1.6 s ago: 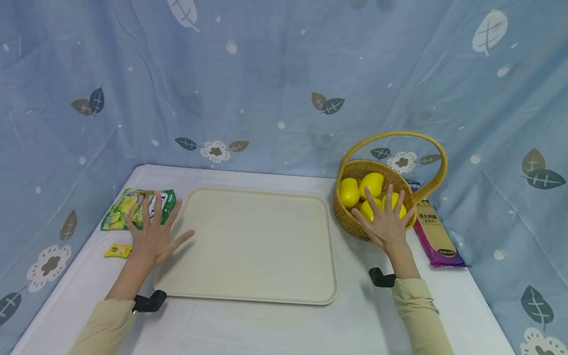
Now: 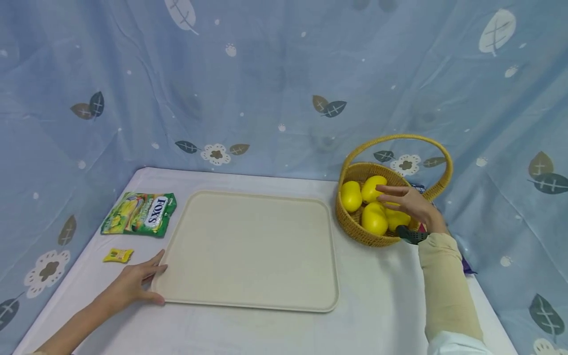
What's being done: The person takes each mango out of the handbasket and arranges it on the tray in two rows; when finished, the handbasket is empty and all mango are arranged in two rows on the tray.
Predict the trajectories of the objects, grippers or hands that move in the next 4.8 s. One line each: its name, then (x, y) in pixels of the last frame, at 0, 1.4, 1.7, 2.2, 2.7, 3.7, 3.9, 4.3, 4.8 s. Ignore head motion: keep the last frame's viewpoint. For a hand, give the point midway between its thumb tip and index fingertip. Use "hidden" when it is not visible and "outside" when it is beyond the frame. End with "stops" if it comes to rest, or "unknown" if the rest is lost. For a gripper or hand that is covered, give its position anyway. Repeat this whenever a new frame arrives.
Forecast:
right hand: (382, 195) (357, 189) (360, 188) (362, 188) (359, 190) stops

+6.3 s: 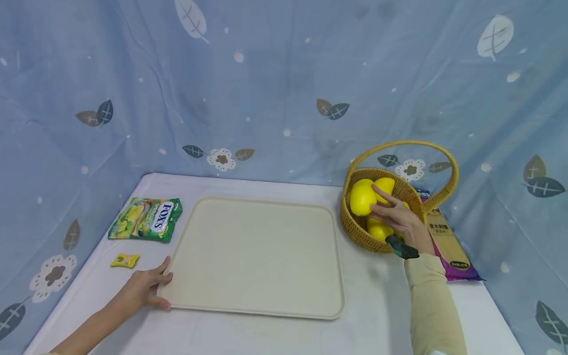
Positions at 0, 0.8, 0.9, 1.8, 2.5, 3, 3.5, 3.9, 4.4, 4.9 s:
yellow mango: (362, 197) (357, 207) (355, 209) (314, 219) (291, 219) (271, 217) (253, 214) (244, 213) (239, 212) (237, 214)
right hand: (375, 196) (372, 207) (370, 209) (325, 220) (300, 219) (281, 217) (262, 212) (250, 211) (243, 210) (242, 213)

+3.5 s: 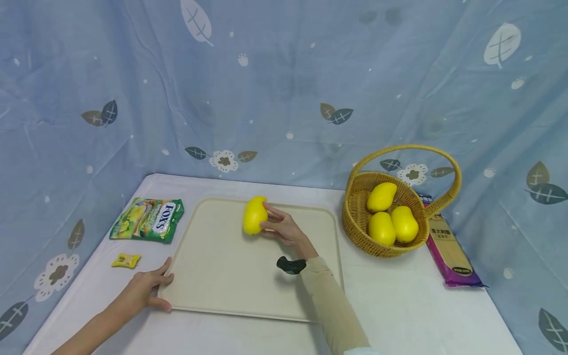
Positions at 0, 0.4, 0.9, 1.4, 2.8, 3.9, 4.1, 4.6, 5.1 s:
yellow mango: (255, 216) (246, 215) (241, 214) stops
right hand: (264, 214) (252, 213) (245, 212) (244, 214) (243, 214) (245, 213) (249, 213) (266, 214) (295, 213)

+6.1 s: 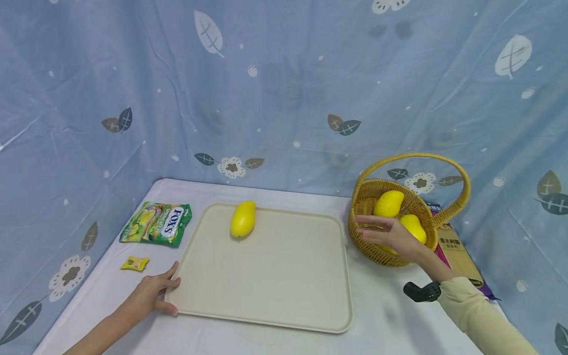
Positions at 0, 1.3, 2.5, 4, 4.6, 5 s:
yellow mango: (389, 204) (387, 206) (380, 205) (374, 208) (370, 217) (360, 225)
right hand: (364, 228) (400, 198) (386, 198) (384, 202) (382, 213) (372, 220)

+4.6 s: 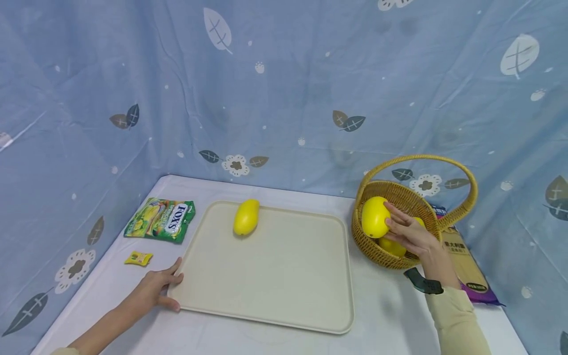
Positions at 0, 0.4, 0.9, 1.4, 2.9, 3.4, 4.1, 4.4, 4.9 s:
yellow mango: (375, 217) (366, 224) (350, 228) (329, 234) (290, 224) stops
right hand: (388, 213) (377, 219) (359, 223) (337, 230) (295, 220) (300, 222) (301, 222) (311, 220) (350, 222)

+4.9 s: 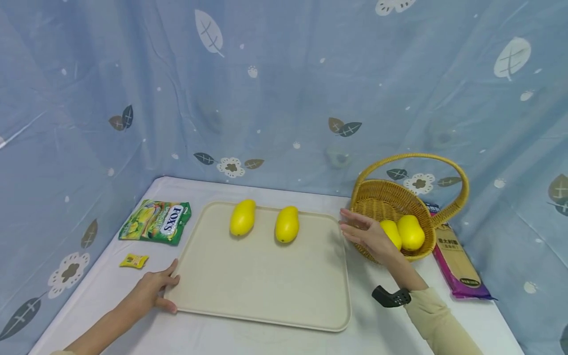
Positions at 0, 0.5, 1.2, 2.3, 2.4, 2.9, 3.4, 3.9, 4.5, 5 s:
yellow mango: (390, 234) (390, 234) (381, 234) (370, 227) (370, 227) (370, 227) (369, 228) (371, 225) (379, 223) (388, 225)
right hand: (345, 221) (400, 225) (387, 222) (377, 224) (377, 224) (375, 223) (375, 224) (376, 222) (389, 218) (401, 221)

